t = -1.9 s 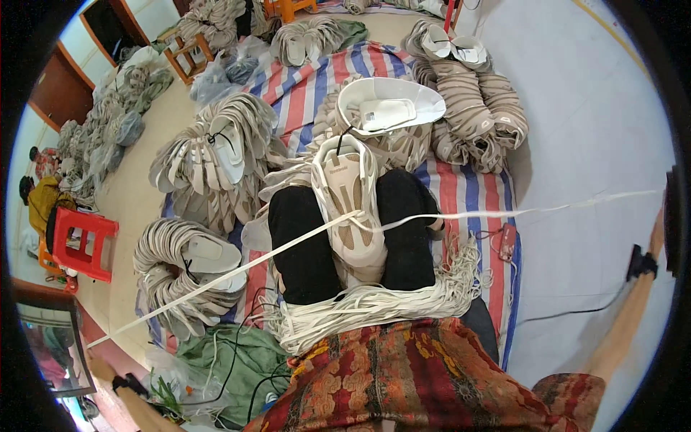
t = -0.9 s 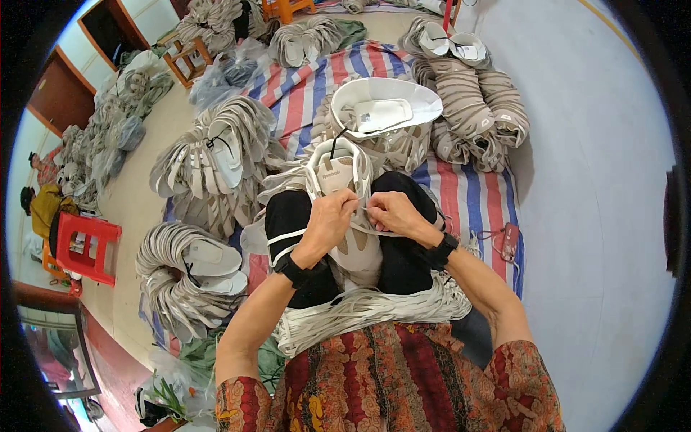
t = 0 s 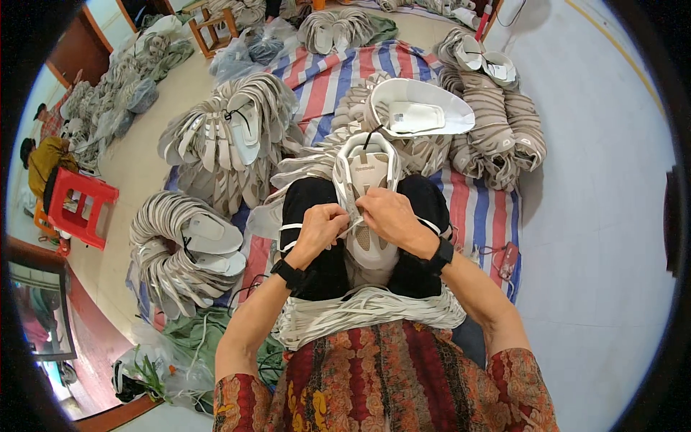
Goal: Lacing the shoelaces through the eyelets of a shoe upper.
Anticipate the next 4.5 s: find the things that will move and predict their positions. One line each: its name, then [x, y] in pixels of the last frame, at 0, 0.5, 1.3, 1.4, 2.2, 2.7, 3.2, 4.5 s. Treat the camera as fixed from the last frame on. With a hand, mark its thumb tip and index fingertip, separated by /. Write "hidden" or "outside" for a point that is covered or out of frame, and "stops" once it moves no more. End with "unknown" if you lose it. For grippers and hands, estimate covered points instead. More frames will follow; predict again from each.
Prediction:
white shoelace: [353, 224] [356, 219] [374, 214] [374, 215] [371, 214] stops
left hand: [346, 217]/[347, 222] [350, 215]/[348, 205] [343, 222]/[350, 215] [342, 224]/[349, 221] [350, 224]/[351, 222] [347, 218]/[340, 213] [336, 216]/[334, 212] [332, 198]/[334, 193]
right hand: [365, 212]/[367, 208] [364, 216]/[362, 209] [454, 149]/[454, 148] [520, 122]/[521, 123] [480, 153]/[481, 148] [384, 204]/[387, 197] [405, 193]/[407, 185] [390, 212]/[392, 196]

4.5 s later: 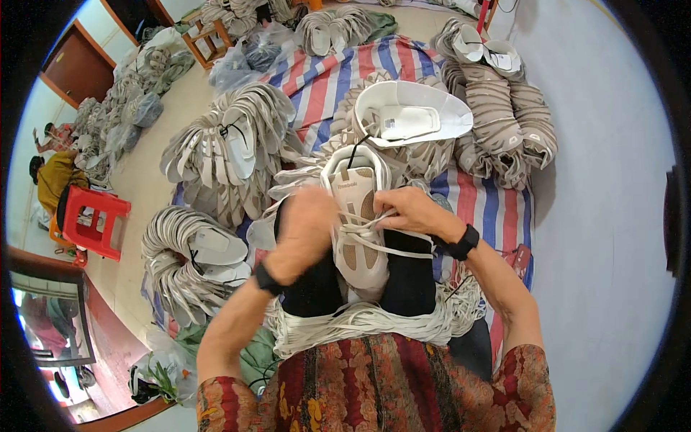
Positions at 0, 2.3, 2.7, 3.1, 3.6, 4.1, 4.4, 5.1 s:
left hand: [322, 214]/[324, 210] [339, 221]/[331, 221] [333, 221]/[322, 222] [200, 266]/[198, 271] [113, 313]/[114, 311] [127, 279]/[127, 270] [244, 208]/[246, 196] [373, 202]/[373, 203]
right hand: [383, 227]/[385, 210] [383, 228]/[387, 217] [385, 216]/[389, 225] [543, 196]/[549, 203] [647, 212]/[647, 215] [536, 206]/[525, 189] [399, 218]/[393, 211] [387, 211]/[388, 213]

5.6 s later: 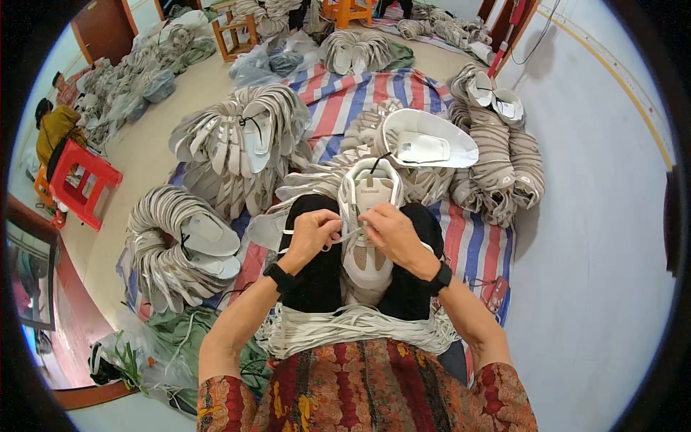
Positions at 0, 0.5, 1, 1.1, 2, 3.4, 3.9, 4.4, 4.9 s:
white shoelace: [354, 231] [347, 230] [348, 229] [348, 227] [395, 227] [371, 219] [369, 220] [366, 216] [369, 221]
left hand: [337, 222]/[340, 222] [347, 220]/[344, 226] [345, 224]/[351, 203] [345, 226]/[349, 206] [377, 222]/[380, 218] [333, 208]/[332, 202] [167, 200]/[167, 196] [340, 250]/[342, 235] [340, 245]/[345, 234]
right hand: [370, 227]/[368, 217] [365, 231]/[361, 217] [359, 222]/[358, 218] [359, 222]/[358, 220] [391, 225]/[389, 232] [459, 224]/[455, 200] [390, 234]/[384, 216] [383, 224]/[386, 220] [513, 220]/[515, 222]

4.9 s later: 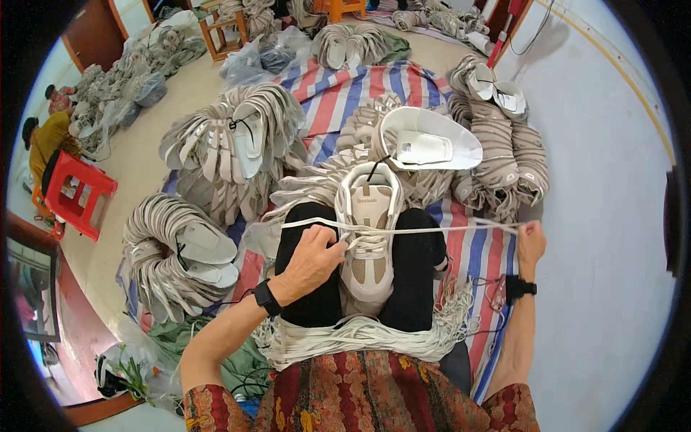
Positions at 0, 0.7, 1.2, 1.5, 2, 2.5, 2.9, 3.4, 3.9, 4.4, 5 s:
white shoelace: [368, 234] [369, 237] [370, 232] [370, 238] [377, 237] [377, 245] [377, 245] [377, 245] [365, 251] [370, 247] [370, 254]
left hand: [338, 255]/[343, 245] [342, 244]/[337, 238] [324, 242]/[321, 235] [342, 226]/[336, 222] [343, 227]/[337, 213] [362, 204]/[355, 190] [344, 224]/[340, 207] [334, 229]/[339, 207] [339, 217]/[339, 187] [343, 226]/[327, 236] [317, 245]/[312, 254]
right hand: [520, 223]/[522, 224] [377, 241]/[386, 243] [417, 221]/[416, 217] [390, 229]/[389, 227] [386, 239]/[385, 227] [387, 205]/[393, 185] [372, 227]/[383, 199] [376, 224]/[386, 200] [378, 248]/[386, 264] [382, 243]/[387, 252] [390, 244]/[393, 249]

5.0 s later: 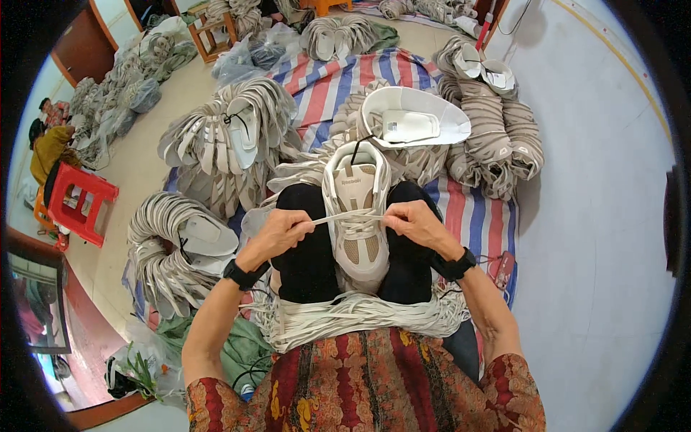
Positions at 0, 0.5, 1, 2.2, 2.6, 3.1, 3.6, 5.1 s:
white shoelace: [356, 219] [355, 218] [362, 219] [381, 219] [393, 220] [348, 217] [369, 222] [330, 223]
left hand: [311, 225]/[308, 234] [290, 228]/[287, 232] [331, 219]/[326, 220] [163, 268]/[165, 273] [118, 293]/[120, 292] [158, 236]/[162, 227] [343, 191]/[348, 192] [333, 213]/[332, 216]
right hand: [382, 219]/[386, 224] [388, 220]/[392, 222] [383, 230]/[385, 229] [531, 210]/[532, 215] [587, 223]/[587, 225] [509, 222]/[503, 211] [385, 207]/[382, 210] [355, 221]/[346, 205]

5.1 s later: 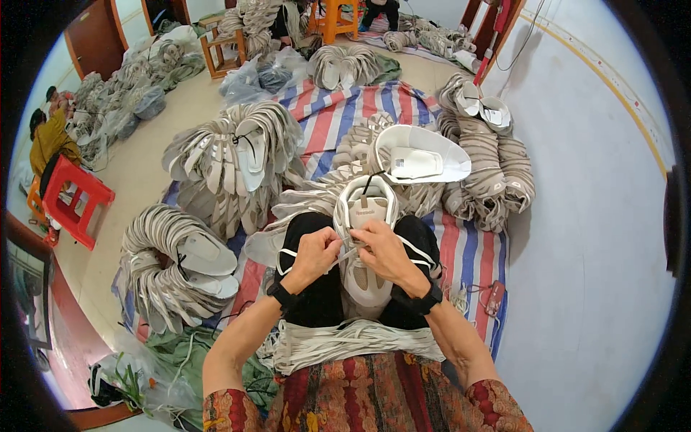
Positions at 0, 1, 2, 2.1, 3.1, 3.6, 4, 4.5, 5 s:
white shoelace: [349, 249] [361, 248] [373, 248] [373, 247] [366, 248] [363, 250] [364, 247] [359, 249] [366, 238]
left hand: [340, 240]/[337, 243] [347, 237]/[348, 224] [363, 232]/[365, 228] [357, 231]/[358, 227] [363, 205]/[360, 199] [372, 209]/[366, 200] [371, 207]/[365, 201] [372, 206]/[364, 200] [364, 198]/[363, 197]
right hand: [361, 249]/[353, 233] [377, 231]/[378, 230] [387, 239]/[386, 217] [387, 240]/[386, 218] [382, 234]/[380, 230] [372, 235]/[378, 233] [378, 230]/[375, 224] [371, 235]/[370, 230] [343, 268]/[342, 264]

